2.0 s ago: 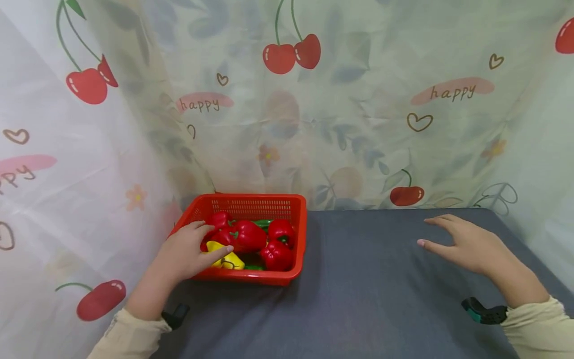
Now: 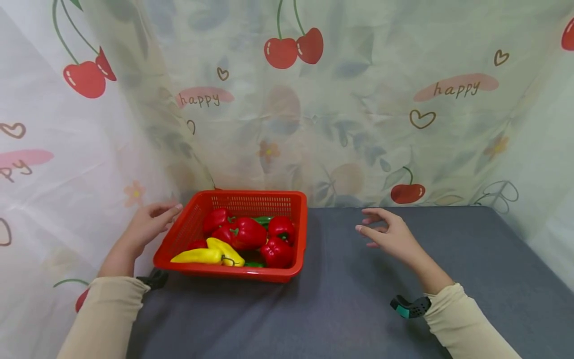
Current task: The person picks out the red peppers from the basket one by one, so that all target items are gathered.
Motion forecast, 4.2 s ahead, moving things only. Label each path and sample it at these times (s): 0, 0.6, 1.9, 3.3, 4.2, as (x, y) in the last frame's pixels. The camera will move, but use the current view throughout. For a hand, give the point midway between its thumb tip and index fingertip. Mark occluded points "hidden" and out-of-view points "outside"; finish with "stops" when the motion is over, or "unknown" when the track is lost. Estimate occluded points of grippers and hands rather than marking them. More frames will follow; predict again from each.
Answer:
red plastic basket: (239, 236) (239, 236) (239, 236) (294, 238) (310, 239)
left hand: (184, 205) (185, 212) (185, 219) (233, 221) (244, 222)
right hand: (356, 218) (319, 219) (302, 219) (358, 220) (372, 221)

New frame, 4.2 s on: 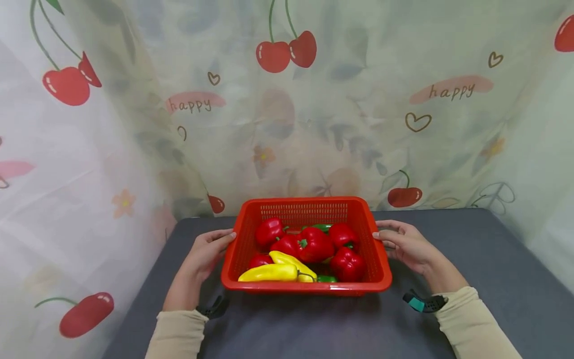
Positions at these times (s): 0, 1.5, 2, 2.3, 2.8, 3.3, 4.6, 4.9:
right hand: (370, 226) (371, 227) (371, 227) (372, 226) (374, 219) (366, 215) (308, 233) (305, 239)

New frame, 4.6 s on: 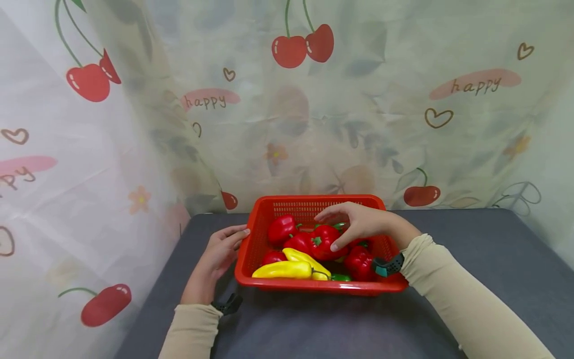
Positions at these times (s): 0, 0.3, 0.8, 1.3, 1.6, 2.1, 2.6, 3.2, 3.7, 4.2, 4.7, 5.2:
red bell pepper: (327, 242) (327, 242) (329, 239) (331, 235) (336, 228) (349, 214) (370, 204) (398, 204) (421, 208) (441, 213) (458, 216) (466, 222)

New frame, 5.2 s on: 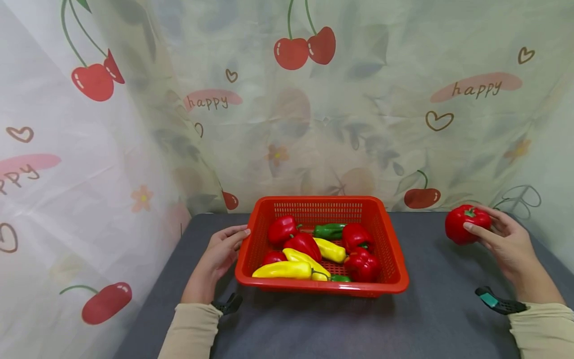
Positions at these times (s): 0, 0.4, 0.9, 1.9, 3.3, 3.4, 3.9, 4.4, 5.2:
red bell pepper: (466, 224) (469, 228) (467, 231) (464, 235) (442, 228) stops
right hand: (464, 212) (466, 215) (463, 219) (461, 221) (459, 225) (458, 225) (460, 224) (460, 222) (431, 206)

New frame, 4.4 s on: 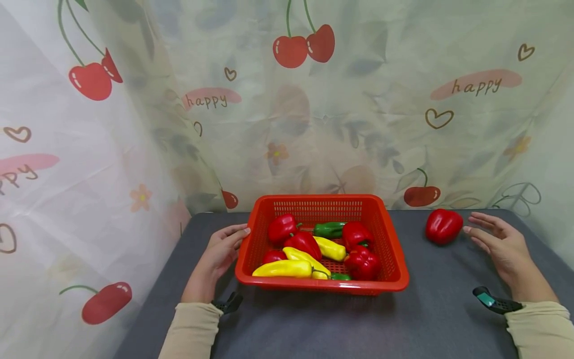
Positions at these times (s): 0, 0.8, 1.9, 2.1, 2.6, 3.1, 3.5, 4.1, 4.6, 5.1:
right hand: (460, 219) (431, 204) (372, 227) (366, 233) (355, 243) (349, 252) stops

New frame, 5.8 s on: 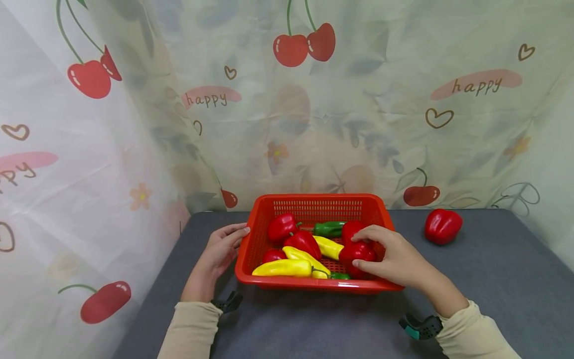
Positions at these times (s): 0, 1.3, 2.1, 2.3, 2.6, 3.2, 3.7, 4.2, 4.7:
red bell pepper: (358, 258) (395, 211) (416, 204) (415, 207) (412, 211) (406, 219) (405, 223) (404, 225) (405, 228)
right hand: (350, 250) (397, 206) (417, 199) (415, 202) (412, 207) (403, 214) (401, 218) stops

